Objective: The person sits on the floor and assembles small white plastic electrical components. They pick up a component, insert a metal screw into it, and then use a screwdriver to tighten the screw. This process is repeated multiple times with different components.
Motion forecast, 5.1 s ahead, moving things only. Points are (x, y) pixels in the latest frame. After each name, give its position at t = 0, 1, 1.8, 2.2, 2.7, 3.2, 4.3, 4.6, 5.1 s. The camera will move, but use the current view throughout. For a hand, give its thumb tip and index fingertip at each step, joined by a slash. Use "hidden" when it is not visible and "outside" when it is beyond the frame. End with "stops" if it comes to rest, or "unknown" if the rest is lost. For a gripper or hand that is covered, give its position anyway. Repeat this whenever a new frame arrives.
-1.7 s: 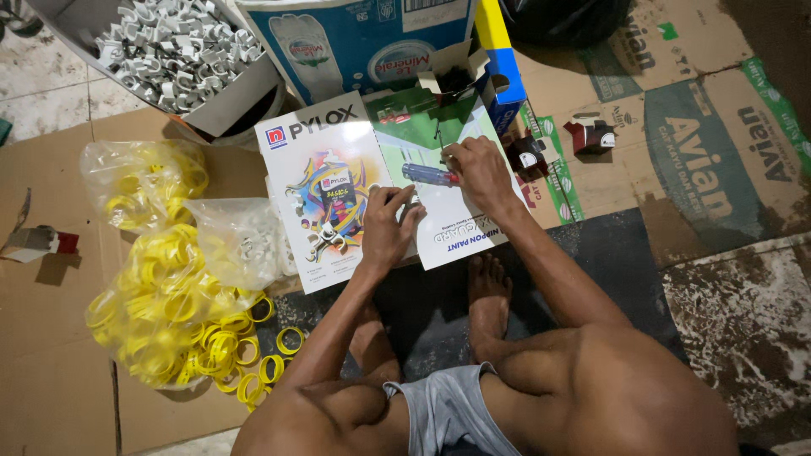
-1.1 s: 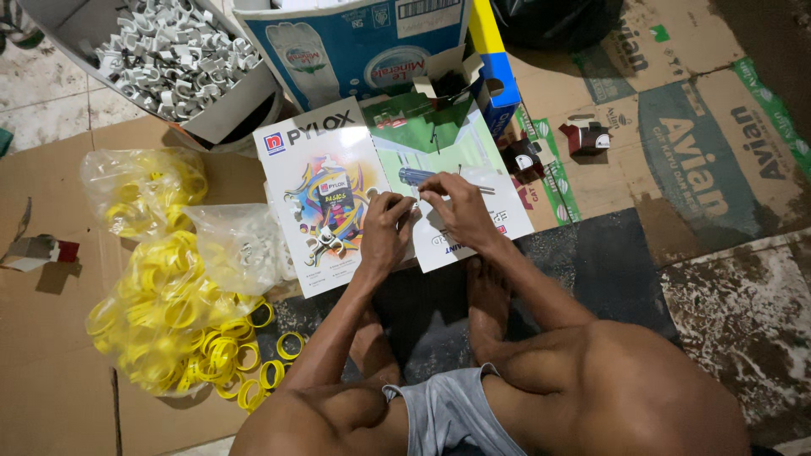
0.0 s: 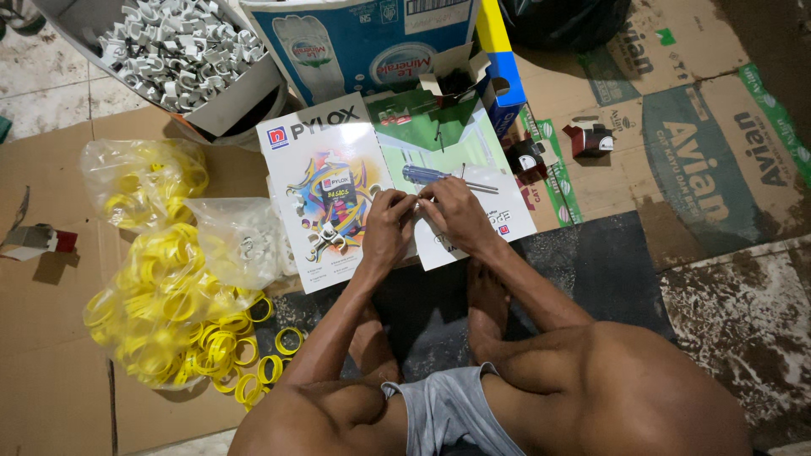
screwdriver with blue and red handle: (440, 177) (425, 182) (426, 191) stops
right hand: (419, 201)/(422, 197) (436, 189)/(423, 170) (431, 201)/(424, 179) stops

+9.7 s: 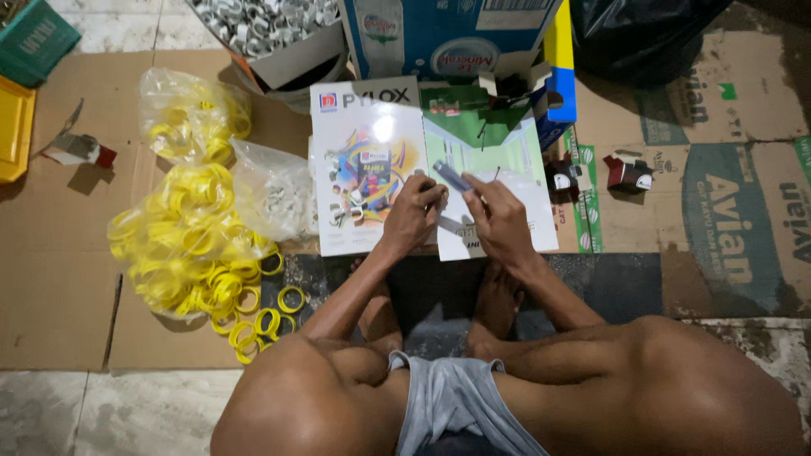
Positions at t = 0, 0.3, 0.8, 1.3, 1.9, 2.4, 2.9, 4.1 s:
small white plastic clip: (442, 193) (442, 193) (441, 192) (422, 169) (309, 99) hidden hidden hidden
left hand: (444, 196)/(445, 195) (443, 196)/(443, 192) (445, 198)/(446, 183) (431, 171)/(423, 156) (313, 91)/(312, 88) (232, 29)/(234, 28) (349, 174)/(340, 150) (438, 213)/(448, 198)
right hand: (466, 192)/(465, 175) (466, 193)/(463, 176) (467, 185)/(472, 170) (465, 177)/(471, 170) (464, 182)/(471, 170) (463, 177)/(469, 169) (462, 183)/(470, 171) (497, 177)/(494, 169)

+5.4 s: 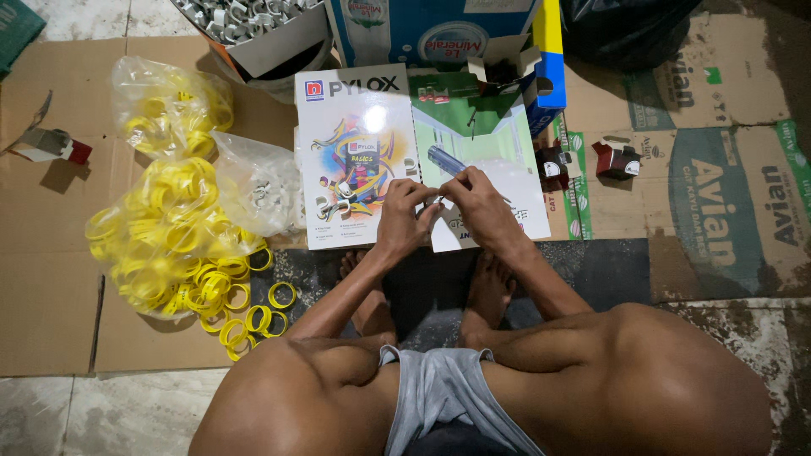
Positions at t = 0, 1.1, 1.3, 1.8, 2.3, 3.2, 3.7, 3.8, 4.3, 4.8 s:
thin dark metal screw: hidden (482, 120) (494, 123) (438, 191) (437, 193) (434, 193) (435, 194) (435, 195) (436, 196) hidden
right hand: (447, 197)/(445, 195) (486, 127)/(488, 117) (493, 139)/(493, 123) (441, 189)/(441, 185) (438, 192)/(437, 187) (436, 194)/(434, 183) (435, 194)/(438, 199) (436, 194)/(441, 201) (444, 193)/(442, 183) (468, 184)/(463, 161)

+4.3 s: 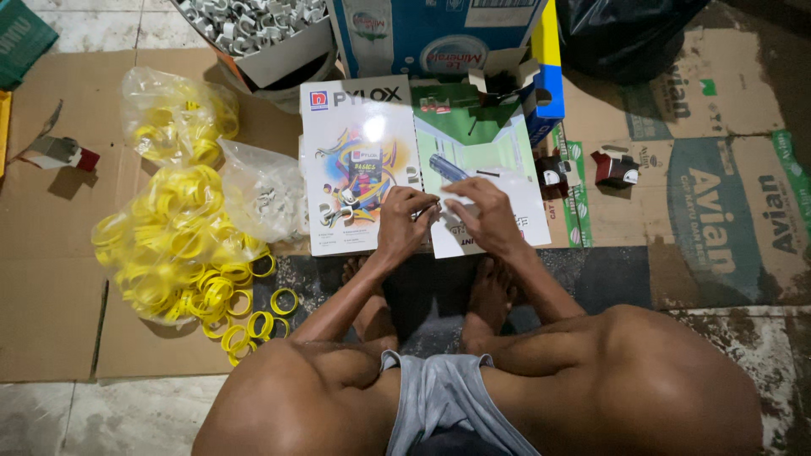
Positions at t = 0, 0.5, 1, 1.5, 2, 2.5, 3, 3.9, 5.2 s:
screwdriver with blue and red handle: (459, 175) (464, 179) (467, 194) (454, 205) (457, 206) (459, 200) (466, 172) (468, 168) (475, 169)
small white plastic clip: (437, 205) (434, 203) (434, 203) (427, 208) (427, 206) (432, 205) (429, 195) outside hidden
left hand: (435, 210)/(437, 199) (436, 207)/(438, 196) (436, 205)/(438, 198) (429, 212)/(432, 207) (432, 207)/(436, 203) (434, 206)/(436, 200) (432, 200)/(430, 188) outside (411, 174)/(410, 150)
right hand: (446, 200)/(444, 190) (469, 191)/(465, 168) (477, 206)/(471, 183) (464, 213)/(455, 197) (467, 210)/(459, 203) (467, 202)/(460, 195) (471, 181)/(474, 165) stops

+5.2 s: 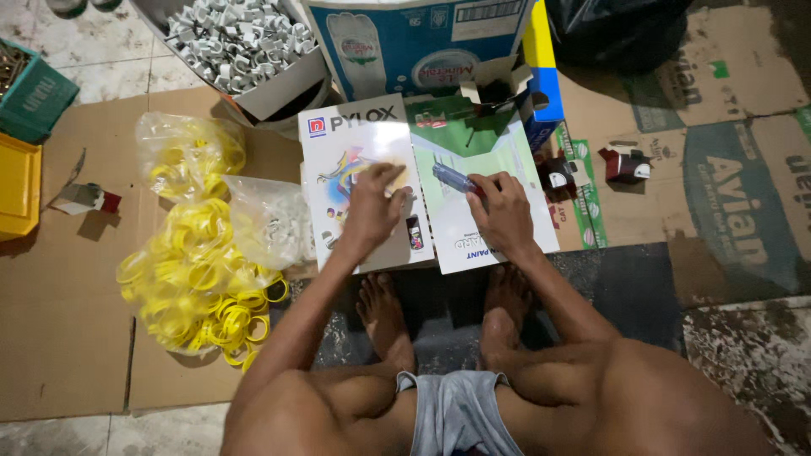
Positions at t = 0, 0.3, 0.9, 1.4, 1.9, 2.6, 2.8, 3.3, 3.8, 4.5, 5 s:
screwdriver with blue and red handle: (466, 184) (465, 186) (467, 189) (467, 189) (467, 189) (467, 189) (467, 190) (465, 200) (464, 216) (455, 226) (461, 219)
small white plastic clip: (407, 194) (398, 190) (436, 224) (445, 223) (445, 225) (443, 222) (439, 219) (437, 218) (438, 218) (429, 223) (436, 219)
thin dark metal screw: hidden hidden (470, 146) (448, 215) (445, 222) (443, 220) hidden hidden hidden hidden hidden
left hand: (406, 193)/(404, 170) (408, 206)/(412, 184) (443, 229)/(441, 216) (447, 232)/(444, 214) (444, 230)/(444, 221) (444, 228)/(444, 218) (440, 224)/(442, 212) (439, 225)/(441, 214) (438, 223)/(441, 213) (431, 227)/(435, 222) (429, 232)/(439, 217)
right hand: (470, 195)/(471, 179) (469, 195)/(471, 180) (474, 148)/(472, 145) (450, 208)/(451, 205) (449, 215)/(448, 212) (444, 220)/(444, 215) (468, 204)/(474, 182) (478, 211)/(472, 193) (484, 234)/(471, 208) (477, 241)/(462, 216) (476, 234)/(463, 205)

